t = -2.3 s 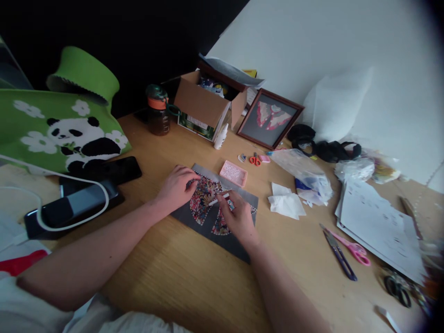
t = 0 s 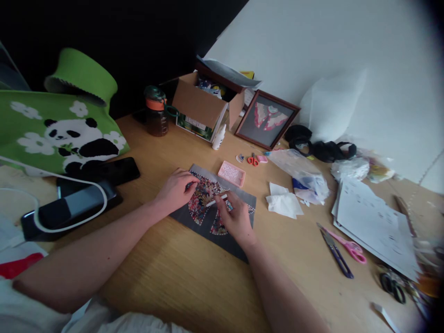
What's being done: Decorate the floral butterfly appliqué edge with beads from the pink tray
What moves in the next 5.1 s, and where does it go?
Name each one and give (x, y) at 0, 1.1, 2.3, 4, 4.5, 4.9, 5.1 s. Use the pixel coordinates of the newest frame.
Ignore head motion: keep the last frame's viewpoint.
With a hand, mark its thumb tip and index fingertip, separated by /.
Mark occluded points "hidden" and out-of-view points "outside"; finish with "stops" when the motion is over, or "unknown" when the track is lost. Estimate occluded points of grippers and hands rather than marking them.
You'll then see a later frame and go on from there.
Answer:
white bead picker pen: (217, 200) (217, 200) (236, 192) hidden hidden hidden (283, 195)
left hand: (194, 183)/(199, 184) (194, 183)/(200, 184) (198, 183)/(202, 181) (195, 178)/(206, 172) (195, 178)/(205, 172) (191, 175)/(200, 168) (189, 173)/(198, 168)
right hand: (218, 197)/(215, 203) (218, 197)/(215, 204) (237, 191)/(232, 194) unknown

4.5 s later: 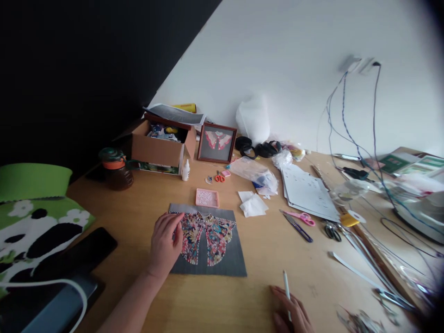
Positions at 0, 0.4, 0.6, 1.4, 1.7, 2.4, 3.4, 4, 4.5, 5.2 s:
white bead picker pen: hidden hidden (249, 207) (216, 185) (216, 184) (222, 186) (234, 179) (222, 188) stops
pink bead tray: (207, 198) (207, 198) (207, 198) (209, 197) (209, 196) (216, 199) (215, 199) (214, 200) (211, 194) (212, 197)
left hand: (178, 224)/(185, 215) (173, 223)/(180, 214) (171, 222)/(178, 214) (172, 220)/(177, 213) (171, 220)/(176, 213) (172, 220)/(178, 214) (174, 221)/(179, 215) stops

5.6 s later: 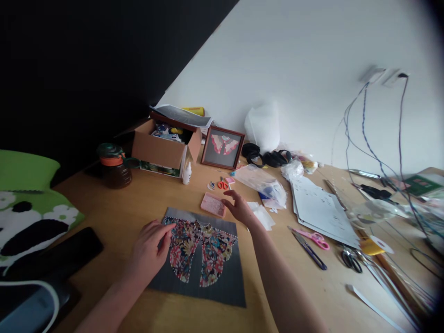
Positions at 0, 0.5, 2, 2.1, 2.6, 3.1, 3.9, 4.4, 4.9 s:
white bead picker pen: (230, 190) (213, 189) (227, 202) (226, 204) (230, 204) (234, 204) (268, 254) (284, 257) (285, 228)
left hand: (169, 231)/(175, 226) (171, 234)/(179, 230) (172, 235)/(180, 232) (172, 235)/(180, 232) (172, 237)/(181, 233) (173, 237)/(181, 234) (191, 251)/(196, 233) unknown
right hand: (223, 199)/(223, 195) (212, 198)/(205, 196) (231, 206)/(230, 208) (230, 208)/(229, 209) (227, 211)/(226, 212) (227, 209)/(230, 210) (257, 266)/(253, 260) (272, 270)/(268, 265) (270, 234)/(263, 228)

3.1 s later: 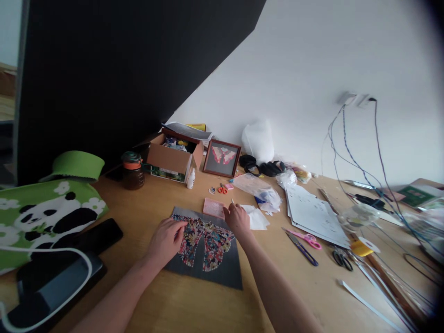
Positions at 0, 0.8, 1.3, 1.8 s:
white bead picker pen: (233, 204) (260, 241) (272, 241) (276, 223)
left hand: (182, 226)/(188, 225) (198, 229)/(202, 217) unknown
right hand: (226, 209)/(229, 211) (252, 251)/(248, 246) (264, 253)/(260, 248) (264, 228)/(258, 225)

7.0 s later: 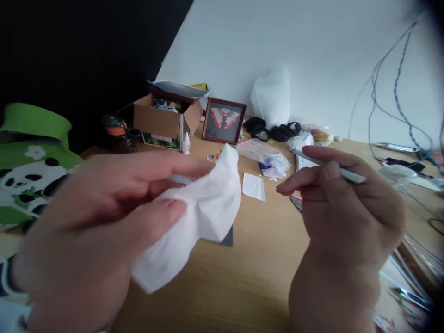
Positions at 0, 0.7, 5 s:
white bead picker pen: (336, 169) (272, 160) (224, 164)
crumpled white tissue: (194, 217) (227, 204) (253, 187)
left hand: (196, 187)/(205, 164) (236, 194)/(243, 189) unknown
right hand: (319, 164)/(309, 151) (247, 181)/(249, 161) (222, 160)/(223, 169)

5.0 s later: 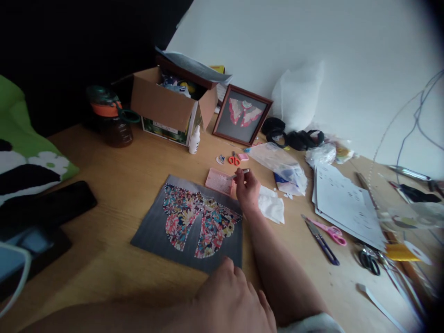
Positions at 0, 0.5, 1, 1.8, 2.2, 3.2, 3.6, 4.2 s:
white bead picker pen: (240, 173) (215, 197) (218, 207) stops
right hand: (239, 168)/(236, 178) (214, 191)/(212, 200) (217, 203)/(215, 212) stops

